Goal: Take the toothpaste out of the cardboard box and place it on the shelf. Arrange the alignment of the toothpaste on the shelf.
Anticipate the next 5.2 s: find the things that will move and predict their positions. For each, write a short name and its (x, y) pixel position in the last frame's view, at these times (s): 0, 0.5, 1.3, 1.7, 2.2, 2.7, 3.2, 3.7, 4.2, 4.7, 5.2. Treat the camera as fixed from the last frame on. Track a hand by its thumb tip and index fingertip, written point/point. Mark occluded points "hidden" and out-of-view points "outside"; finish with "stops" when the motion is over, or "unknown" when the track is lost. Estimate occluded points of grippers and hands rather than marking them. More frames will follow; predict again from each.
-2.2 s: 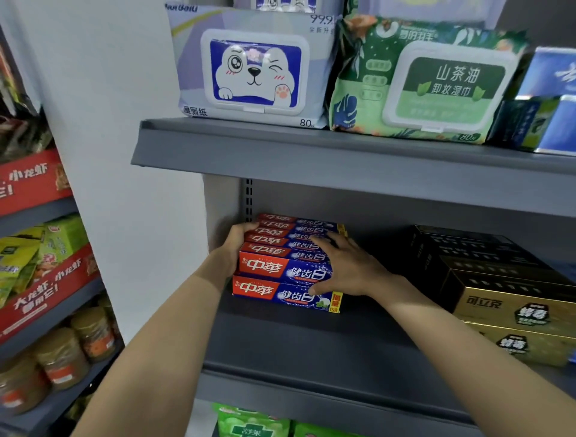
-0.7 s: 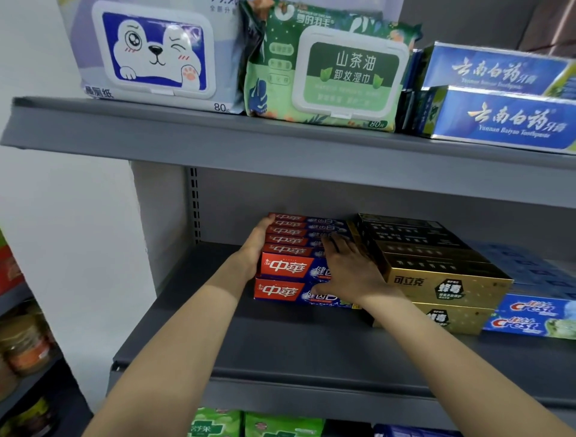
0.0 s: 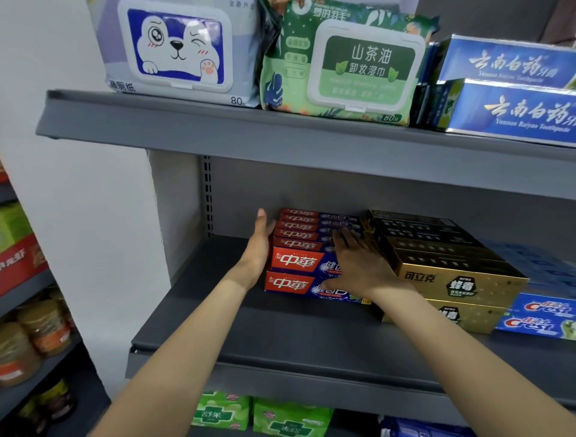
stack of red and blue toothpaste boxes: (315, 257) (317, 256) (318, 257) (319, 257) (317, 257) (321, 255) (321, 256) (323, 265) stops
left hand: (265, 211)/(280, 220) (240, 223)/(268, 241) (251, 225)/(287, 241) (268, 250)/(281, 246) (291, 276)/(279, 225) (295, 276)/(311, 223) (309, 265)/(316, 223) (314, 363)/(312, 354) outside unknown
right hand: (316, 283)/(332, 224) (305, 281)/(319, 222) (304, 283)/(320, 222) (311, 282)/(320, 223) (314, 284)/(321, 222) (346, 284)/(340, 229) (337, 284)/(341, 222) (369, 371)/(357, 367) unknown

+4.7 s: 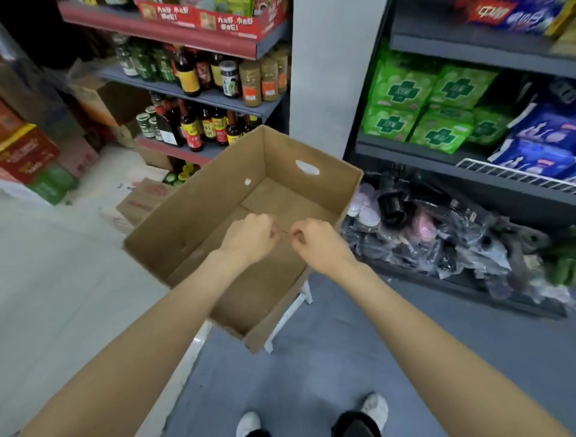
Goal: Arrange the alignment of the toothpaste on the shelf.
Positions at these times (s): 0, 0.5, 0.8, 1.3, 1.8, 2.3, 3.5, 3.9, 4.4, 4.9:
open brown cardboard box: (248, 230) (244, 235) (244, 237) (311, 256) (536, 353) outside outside outside outside outside
left hand: (273, 229)/(271, 236) (176, 296)/(194, 291) (180, 293)/(185, 289) (341, 270)/(337, 255) outside outside outside outside outside unknown
right hand: (298, 235)/(293, 240) (182, 331)/(207, 314) (208, 317)/(214, 318) (355, 280)/(368, 269) outside outside outside outside outside unknown

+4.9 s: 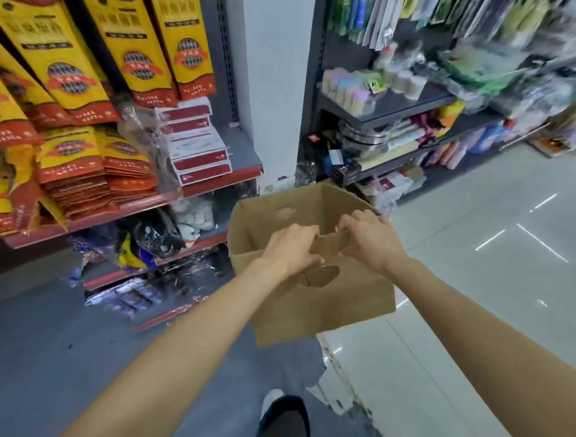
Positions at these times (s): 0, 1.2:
open brown cardboard box: (311, 261) (338, 204)
left hand: (326, 258)/(316, 241) (349, 237)/(351, 232)
right hand: (339, 249)/(340, 227) (383, 227)/(369, 226)

